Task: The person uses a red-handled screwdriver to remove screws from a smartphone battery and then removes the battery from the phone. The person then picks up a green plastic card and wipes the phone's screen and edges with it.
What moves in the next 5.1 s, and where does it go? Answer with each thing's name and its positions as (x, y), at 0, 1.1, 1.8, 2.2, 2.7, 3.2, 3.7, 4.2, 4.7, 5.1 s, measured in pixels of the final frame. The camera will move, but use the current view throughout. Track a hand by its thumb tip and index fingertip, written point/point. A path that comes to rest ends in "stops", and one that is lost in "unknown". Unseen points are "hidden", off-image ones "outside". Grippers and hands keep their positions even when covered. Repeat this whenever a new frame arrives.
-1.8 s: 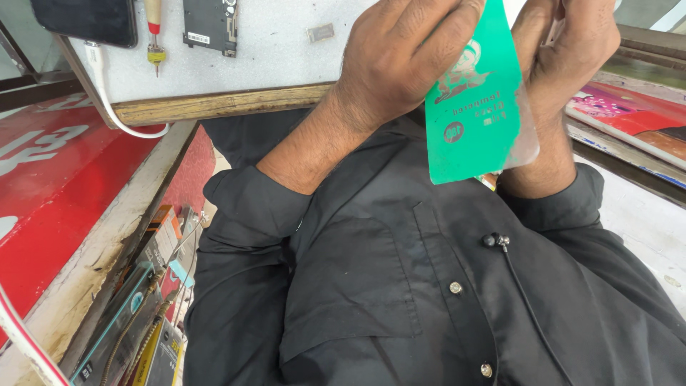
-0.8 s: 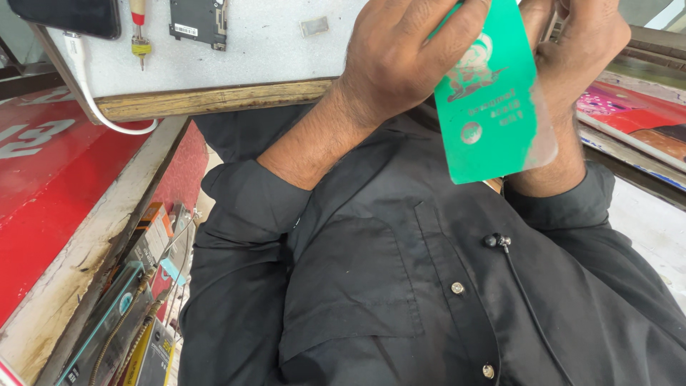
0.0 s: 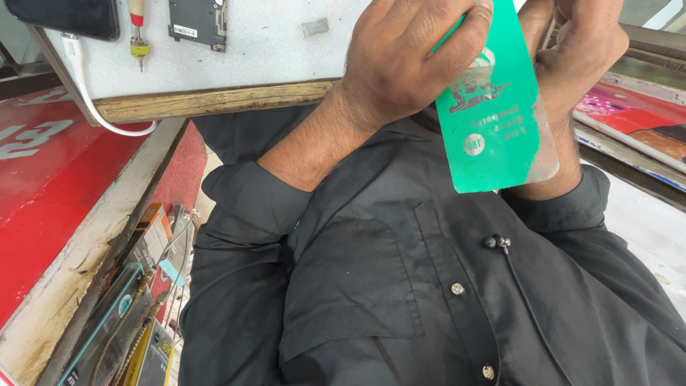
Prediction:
green plastic card: (492, 102) (506, 103) (542, 91) (515, 90) (468, 80) (530, 89) (452, 72) (498, 21) (452, 105) (442, 124)
opened white smartphone: hidden hidden hidden (506, 5) (468, 5) (478, 3) (456, 9) (463, 8) (427, 36) (423, 46)
left hand: (475, 32)/(483, 10) (482, 28)/(491, 7) (482, 11)/outside (463, 22)/(466, 5) (433, 51)/(420, 20) (429, 32)/(435, 36) (362, 60)/(378, 39) (406, 41)/(423, 27) (395, 89)/(405, 67) (400, 100)/(412, 84)
right hand: outside (517, 4)/outside outside outside (524, 15)/(527, 2) (499, 25)/(516, 12) (508, 18)/(516, 18) (500, 30)/(503, 16) (465, 64)/(498, 44) (460, 81)/(516, 59)

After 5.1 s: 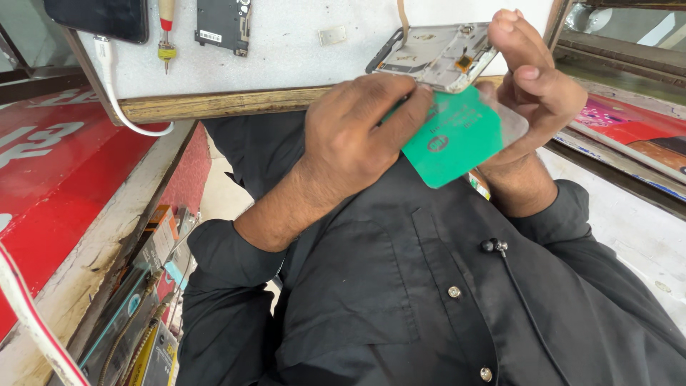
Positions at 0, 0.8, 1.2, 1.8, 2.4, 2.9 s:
green plastic card: (452, 129) (504, 136) (457, 154) (411, 152) (371, 139) (392, 102)
opened white smartphone: (435, 55) (447, 45) (437, 41) (428, 64) (407, 56) (404, 47)
left hand: (412, 106)/(425, 90) (456, 77)/(473, 63) (431, 89)/(441, 76) (405, 39)/(401, 30) (394, 156)/(379, 87) (385, 87)/(392, 56)
right hand: (469, 89)/(525, 68) (528, 107)/(491, 40) (446, 115)/(440, 50) (413, 112)/(426, 64) (377, 98)/(412, 46) (369, 89)/(422, 22)

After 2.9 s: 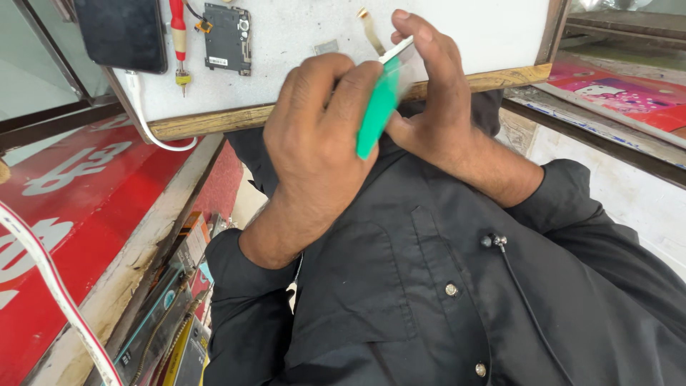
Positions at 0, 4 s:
opened white smartphone: (396, 53) (412, 39)
left hand: (373, 94)/(372, 65) (421, 84)/outside

